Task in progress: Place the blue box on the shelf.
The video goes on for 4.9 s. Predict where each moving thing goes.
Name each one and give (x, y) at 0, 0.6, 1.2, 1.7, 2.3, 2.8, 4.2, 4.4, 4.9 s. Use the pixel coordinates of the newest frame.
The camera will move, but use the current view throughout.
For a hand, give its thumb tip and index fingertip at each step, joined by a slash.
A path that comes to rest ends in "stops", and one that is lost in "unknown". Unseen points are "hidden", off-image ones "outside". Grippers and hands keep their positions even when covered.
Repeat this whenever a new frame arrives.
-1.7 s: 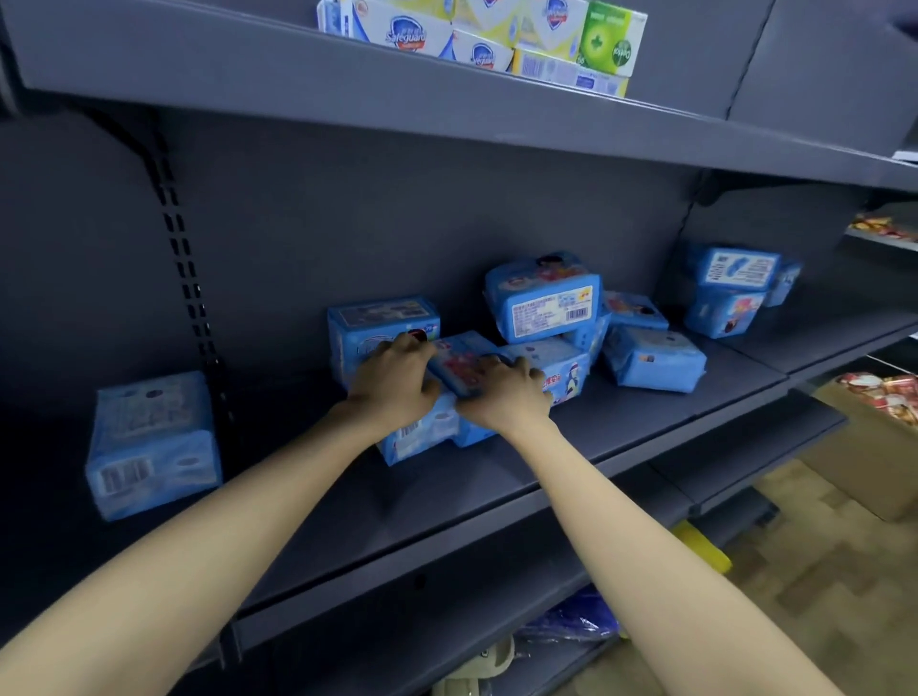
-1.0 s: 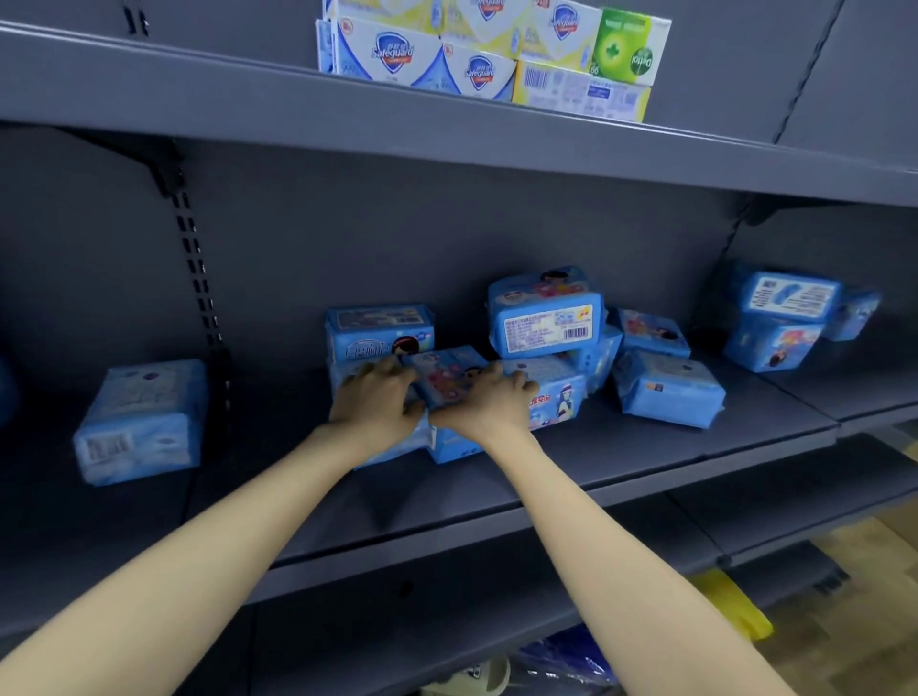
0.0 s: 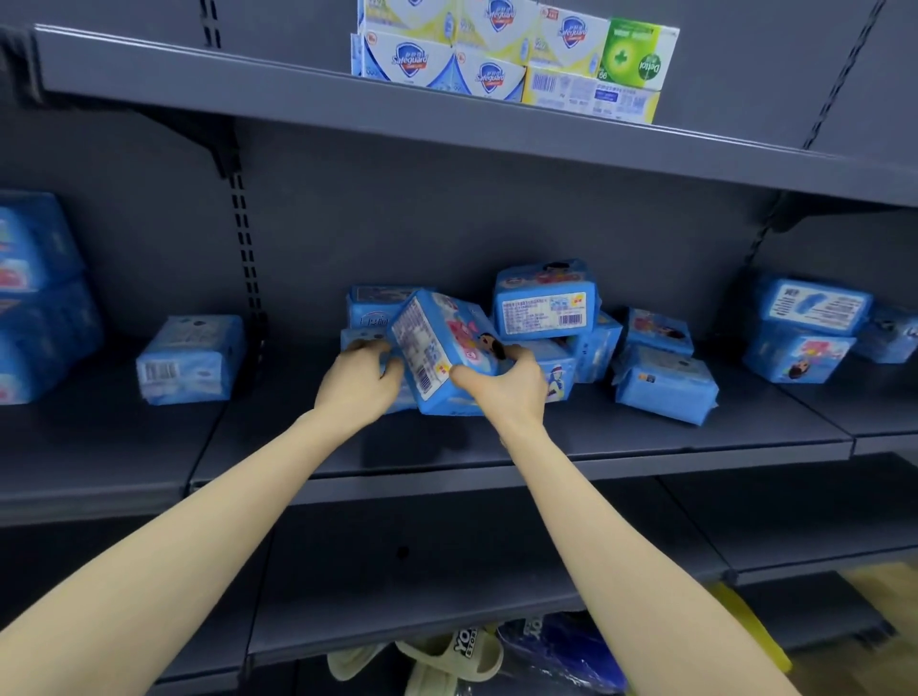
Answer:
blue pack with cartoon girl: (446, 352) (444, 358) (409, 408) (310, 388) (263, 415) (270, 430) stops
small light blue pack: (376, 367) (369, 372) (369, 372) (369, 372) (369, 372) (358, 376) (608, 360) (611, 392) (608, 388)
left hand: (391, 357)/(391, 364) (358, 345)/(343, 321) (382, 410)/(366, 337) (260, 394)/(235, 327) (234, 353)/(231, 317) (354, 382)/(356, 349) (570, 384)/(585, 338) (586, 409)/(595, 369) (586, 398)/(590, 368)
right hand: (443, 369)/(490, 349) (491, 351)/(474, 382) (459, 376)/(435, 415) (349, 336)/(358, 326) (305, 347)/(310, 335) (367, 385)/(379, 338) (587, 395)/(608, 364) (598, 419)/(619, 388) (601, 402)/(612, 378)

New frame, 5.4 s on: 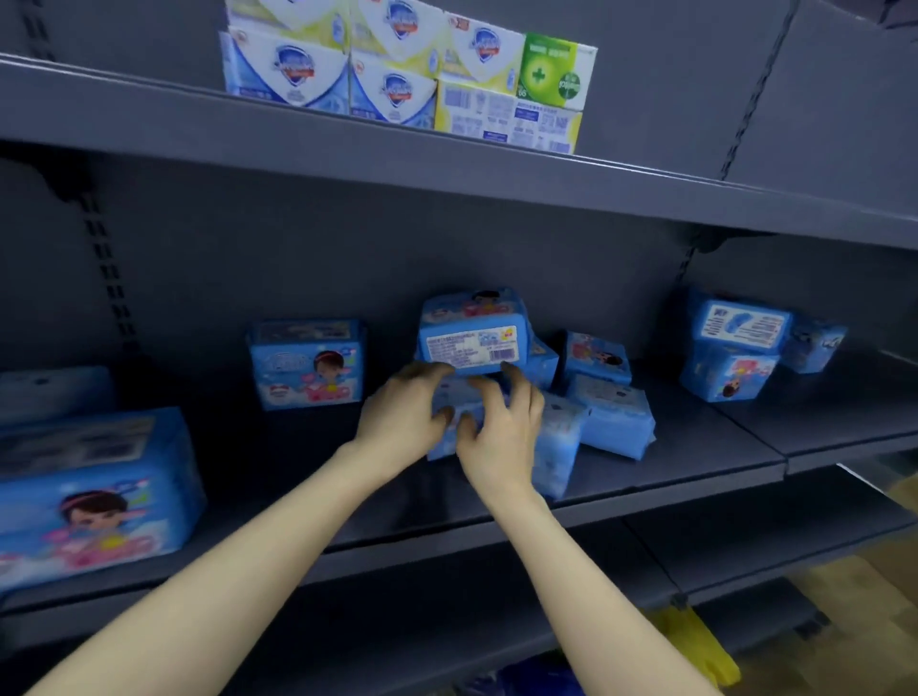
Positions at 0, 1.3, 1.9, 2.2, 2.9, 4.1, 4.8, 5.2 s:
blue pack with cartoon girl: (93, 495) outside outside outside stops
small light blue pack: (11, 403) (11, 403) (11, 403) (16, 428) (43, 419) (343, 398) (371, 409) (379, 419)
left hand: (446, 403)/(453, 364) outside outside outside (3, 428)/(24, 406) (305, 410)/(323, 374) (359, 439)/(364, 395) (295, 434)/(295, 384)
right hand: (465, 421)/(464, 394) outside outside (23, 411)/(45, 375) (43, 438)/(51, 388) (349, 422)/(352, 378) (377, 436)/(367, 406) (315, 433)/(302, 392)

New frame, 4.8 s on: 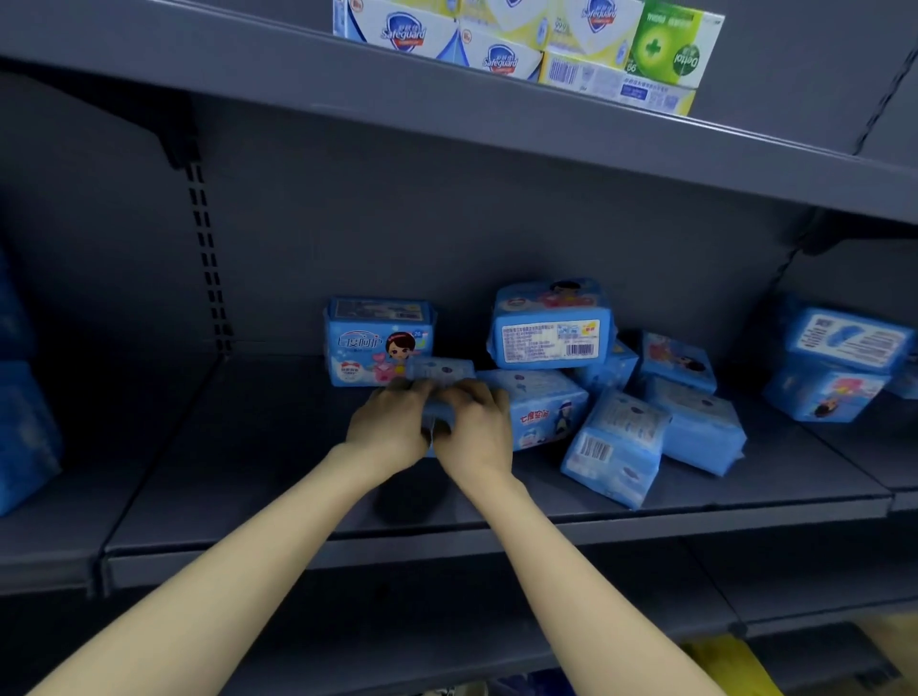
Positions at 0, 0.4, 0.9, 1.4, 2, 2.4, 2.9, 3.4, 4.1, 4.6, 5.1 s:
blue pack with cartoon girl: (24, 435) (24, 435) (24, 435) (24, 435) (24, 435) outside (3, 438) (8, 440) (11, 434) (51, 415) (98, 353)
left hand: (428, 423)/(434, 380) (369, 413)/(370, 363) (91, 437)/(98, 382) outside outside outside outside outside outside outside (22, 343)/(32, 282)
right hand: (447, 423)/(437, 391) (390, 413)/(378, 372) (142, 444)/(118, 397) outside outside outside outside outside outside outside/(19, 344) (54, 345)/(72, 286)

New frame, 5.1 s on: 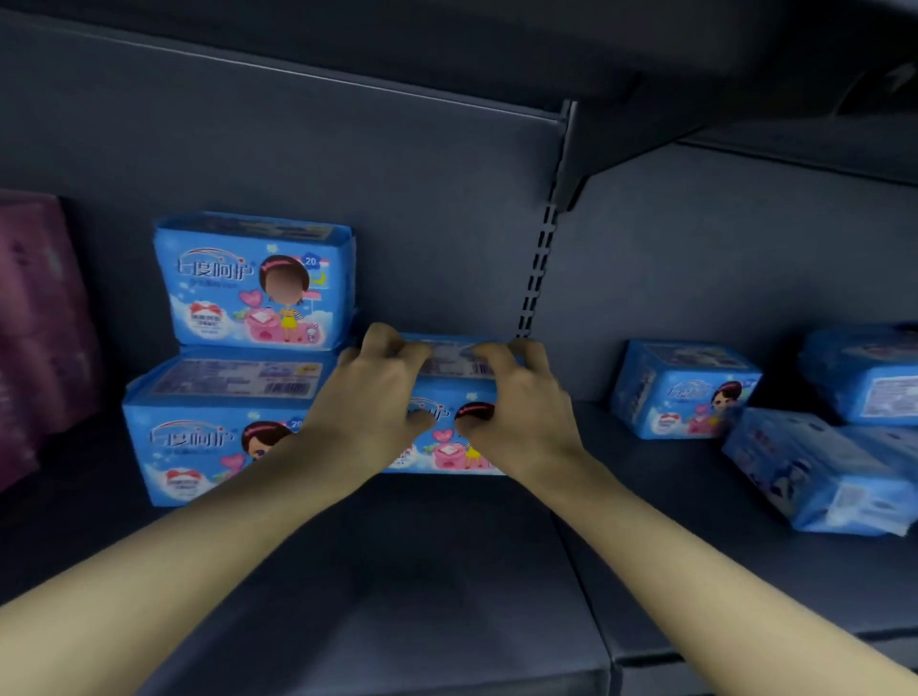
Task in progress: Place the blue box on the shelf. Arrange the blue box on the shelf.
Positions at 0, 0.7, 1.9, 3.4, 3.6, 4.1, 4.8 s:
blue pack with cartoon girl: (448, 409) (436, 396) (426, 382) (417, 385) stops
left hand: (434, 406)/(429, 337) (415, 405)/(420, 339) (393, 379)/(407, 326) (398, 513)/(413, 473) (409, 541)/(423, 495) (543, 563)/(552, 516) (709, 494)/(699, 451)
right hand: (464, 407)/(467, 340) (447, 392)/(456, 341) (441, 387)/(433, 330) (450, 532)/(447, 466) (474, 567)/(471, 492) (648, 641)/(639, 549) (756, 534)/(745, 474)

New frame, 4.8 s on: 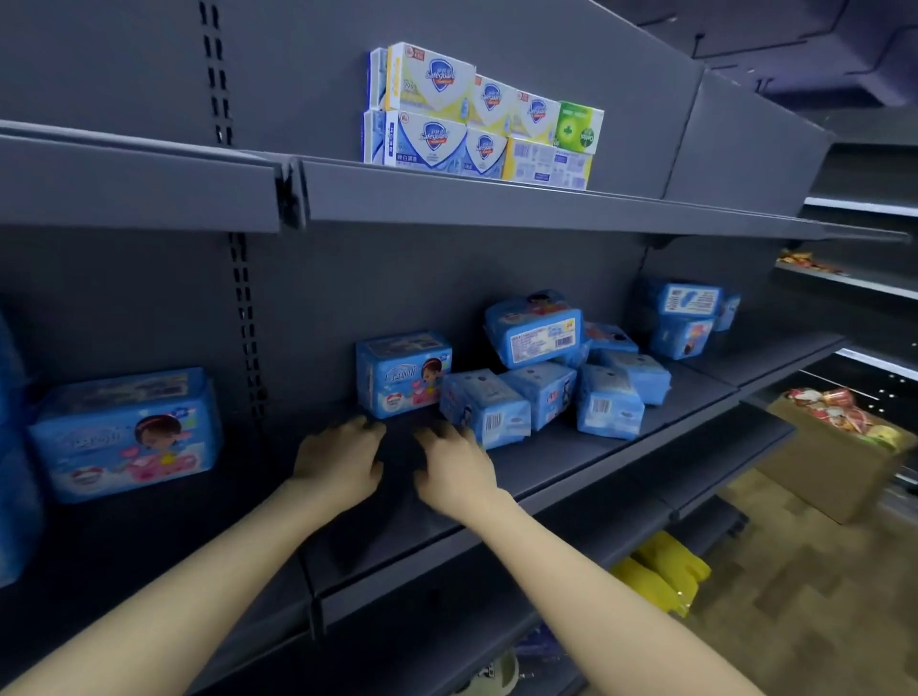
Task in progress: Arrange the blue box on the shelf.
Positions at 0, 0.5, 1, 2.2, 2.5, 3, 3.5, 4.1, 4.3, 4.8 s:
small light blue pack: (485, 408) (485, 408) (491, 412) (496, 364) (561, 348) (674, 335) (693, 346) (672, 361) stops
left hand: (386, 450)/(385, 421) (404, 420)/(396, 392) (441, 404)/(432, 370) (484, 386)/(484, 332) (550, 366)/(547, 315) (666, 349)/(664, 308) (685, 349)/(687, 322) (667, 354)/(671, 341) (674, 353)/(677, 336) (614, 327)/(609, 312)
right hand: (421, 468)/(420, 428) (423, 419)/(412, 381) (459, 403)/(459, 369) (492, 392)/(507, 346) (558, 377)/(570, 336) (675, 354)/(683, 322) (710, 358)/(700, 333) (698, 361)/(679, 344) (695, 355)/(677, 347) (618, 330)/(604, 321)

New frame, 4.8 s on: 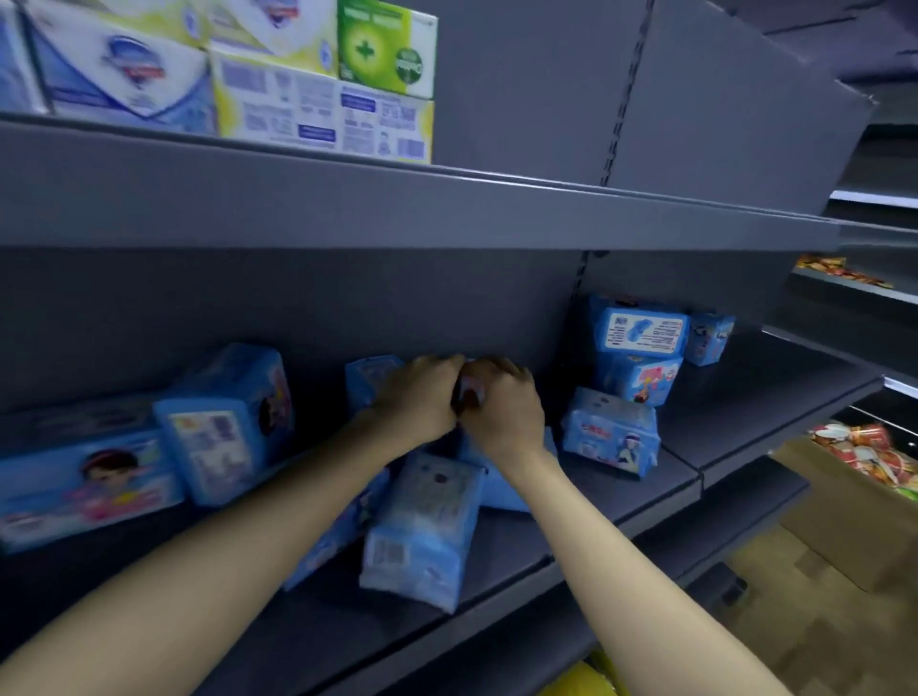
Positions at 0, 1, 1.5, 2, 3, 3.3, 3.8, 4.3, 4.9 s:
blue pack with cartoon girl: (86, 474) (86, 474) (58, 468) (97, 463) (88, 469) (32, 485) outside outside outside
left hand: (464, 390)/(466, 362) outside outside (22, 491)/(18, 419) (35, 484)/(15, 433) outside outside outside outside
right hand: (472, 396)/(455, 378) (22, 547)/(25, 497) (55, 488)/(72, 418) (83, 479)/(126, 405) (88, 472)/(116, 407) (21, 487)/(48, 414) outside outside outside

